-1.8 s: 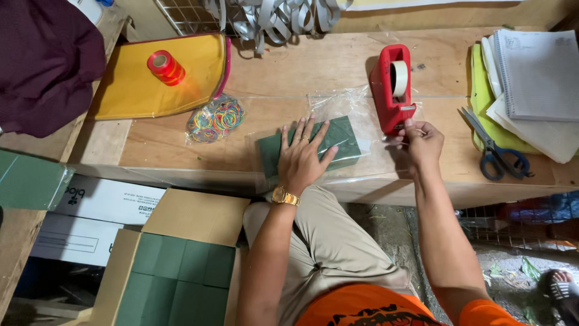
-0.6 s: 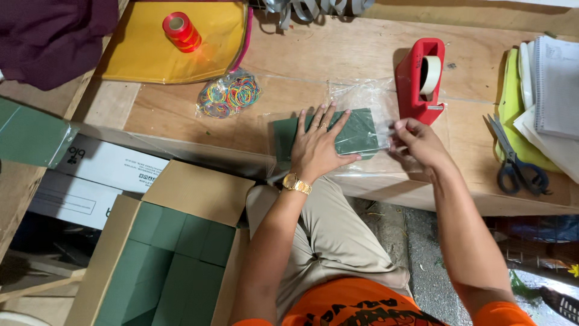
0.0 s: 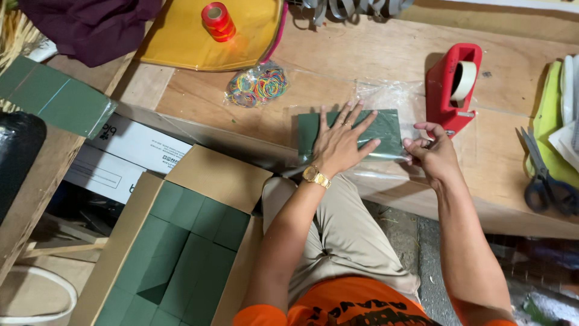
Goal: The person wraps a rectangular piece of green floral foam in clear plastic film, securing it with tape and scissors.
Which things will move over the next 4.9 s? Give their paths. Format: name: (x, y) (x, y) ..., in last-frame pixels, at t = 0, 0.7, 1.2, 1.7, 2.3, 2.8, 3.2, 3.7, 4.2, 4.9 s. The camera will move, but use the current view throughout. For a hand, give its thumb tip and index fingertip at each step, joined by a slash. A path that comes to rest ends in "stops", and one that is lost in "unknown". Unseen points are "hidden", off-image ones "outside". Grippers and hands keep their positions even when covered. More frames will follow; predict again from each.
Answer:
left hand: (378, 142)/(376, 112) (364, 159)/(364, 122) (361, 161)/(364, 125) (362, 160)/(365, 125) (357, 161)/(364, 127) stops
right hand: (407, 141)/(418, 127) (408, 141)/(415, 130) (422, 133)/(418, 129) (410, 140)/(419, 129) (408, 140)/(415, 133) (447, 136)/(452, 132) (470, 106)/(475, 98) (466, 128)/(478, 122) (464, 148)/(470, 151) (399, 166)/(405, 165)

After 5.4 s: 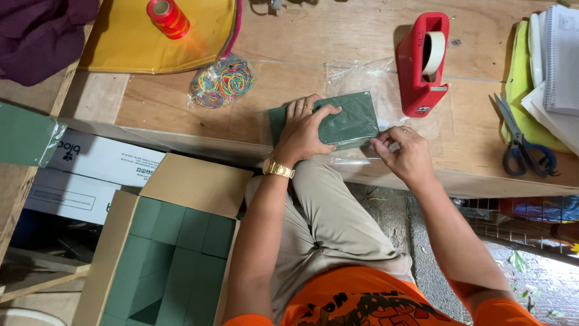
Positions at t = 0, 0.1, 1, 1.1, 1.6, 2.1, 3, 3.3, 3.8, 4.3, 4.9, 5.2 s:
green floral foam block in clear plastic: (324, 123) (324, 123) (324, 122) (324, 121) (324, 122) (324, 124) (315, 109) stops
left hand: (334, 149)/(336, 112) (334, 150)/(336, 112) (333, 151)/(336, 112) (332, 151)/(336, 112) (333, 150)/(336, 112) (331, 151)/(332, 109) (312, 108)/(314, 93) (342, 112)/(321, 96) (341, 117)/(320, 93) stops
right hand: (373, 141)/(380, 142) (373, 141)/(380, 139) (376, 144)/(384, 126) (376, 142)/(385, 126) (375, 139)/(388, 122) (360, 93)/(358, 91) (332, 119)/(338, 112) (382, 121)/(374, 107) (439, 66)/(454, 58) (430, 98)/(427, 104) (430, 99)/(427, 106) (403, 122)/(411, 115)

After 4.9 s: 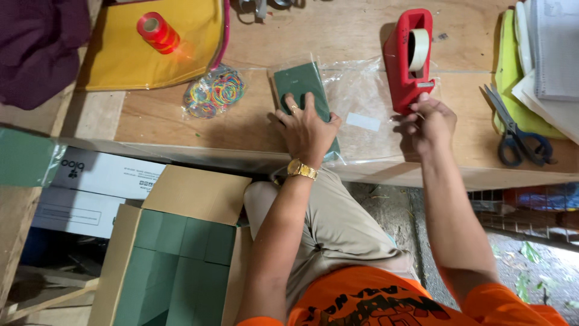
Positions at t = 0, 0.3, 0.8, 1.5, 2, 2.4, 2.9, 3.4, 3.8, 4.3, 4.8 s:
green floral foam block in clear plastic: (307, 111) (307, 112) (306, 111) (306, 111) (307, 113) (308, 112) (290, 127) stops
left hand: (332, 119)/(311, 100) (331, 120)/(310, 100) (331, 120)/(309, 99) (332, 120)/(310, 102) (331, 120)/(311, 103) (333, 119)/(312, 100) (297, 155)/(308, 103) (297, 143)/(304, 99) stops
right hand: (422, 96)/(420, 103) (396, 120)/(404, 113) (347, 158)/(349, 150) (336, 159)/(344, 150) (337, 162)/(341, 145) (341, 129)/(348, 120) (434, 71)/(440, 58) (427, 90)/(435, 86) (428, 94)/(437, 95) (412, 103)/(413, 109) (343, 137)/(356, 113)

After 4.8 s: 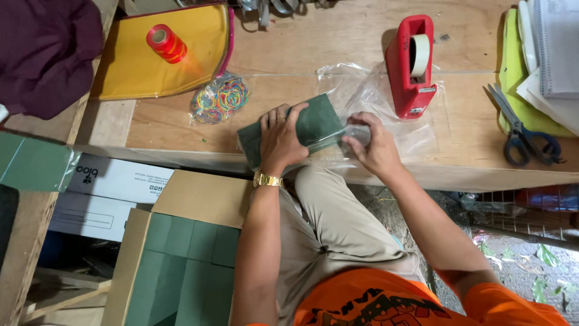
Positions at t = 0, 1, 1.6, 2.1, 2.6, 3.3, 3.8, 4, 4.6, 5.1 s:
green floral foam block in clear plastic: (290, 131) (286, 136) (288, 137) (287, 136) (287, 138) (285, 139) (285, 139) (283, 130) (304, 115) (302, 113)
left hand: (300, 146)/(305, 103) (325, 153)/(340, 122) (339, 151)/(340, 127) (337, 154)/(338, 138) (340, 165)/(340, 133) (340, 150)/(330, 103) (330, 158)/(323, 103) (331, 152)/(341, 119) (337, 155)/(338, 144) (336, 153)/(335, 150)
right hand: (343, 139)/(356, 116) (339, 147)/(359, 118) (339, 142)/(371, 104) (352, 153)/(364, 124) (341, 154)/(336, 133) (334, 145)/(332, 94) (336, 151)/(325, 96) (330, 152)/(334, 102) (345, 155)/(350, 138) (354, 127)/(350, 112)

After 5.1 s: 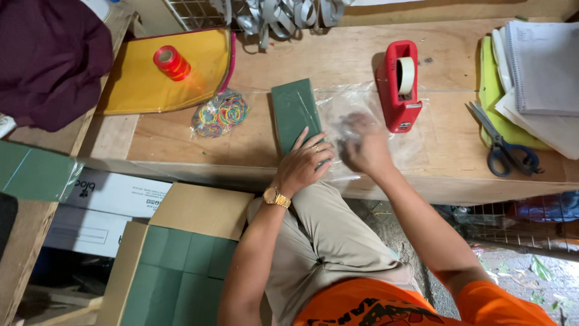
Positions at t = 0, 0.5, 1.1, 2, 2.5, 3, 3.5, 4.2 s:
green floral foam block in clear plastic: (299, 126) (298, 126) (298, 123) (298, 124) (299, 124) (298, 125) (299, 129) (326, 136)
left hand: (331, 163)/(330, 161) (331, 165)/(330, 163) (332, 164)/(328, 162) (328, 170)/(330, 159) (331, 171)/(327, 165) (328, 165)/(336, 132) (323, 134)/(306, 122) (316, 161)/(334, 111)
right hand: (347, 139)/(343, 126) (419, 90)/(431, 81) (412, 117)/(410, 124) (331, 169)/(334, 164) (329, 164)/(338, 146) (323, 159)/(329, 123) (364, 155)/(371, 138) (402, 154)/(407, 144)

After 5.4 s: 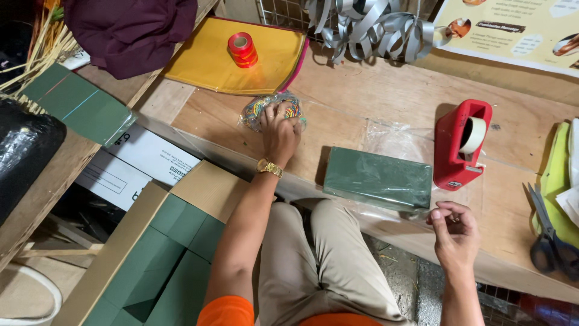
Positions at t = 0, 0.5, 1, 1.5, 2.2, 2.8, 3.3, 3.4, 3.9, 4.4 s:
small bunch of green rubber bands: hidden (346, 221) (324, 247) (294, 232) (336, 251) (326, 245) (321, 258) (329, 232) (322, 249) (288, 249)
left hand: (296, 123)/(298, 125) (337, 220)/(334, 219) (274, 237)/(281, 246) (270, 229)/(275, 223) (341, 268)/(343, 265) (273, 238)/(271, 261) (311, 245)/(301, 266) (264, 228)/(261, 250) (314, 250)/(309, 270) (281, 248)/(274, 254)
right hand: (436, 212)/(440, 205) (373, 248)/(373, 208) (354, 248)/(358, 251) (383, 245)/(389, 237) (347, 231)/(348, 236) (383, 214)/(371, 220) (332, 240)/(322, 237) (393, 200)/(389, 200) (329, 253)/(327, 255) (336, 256)/(321, 254)

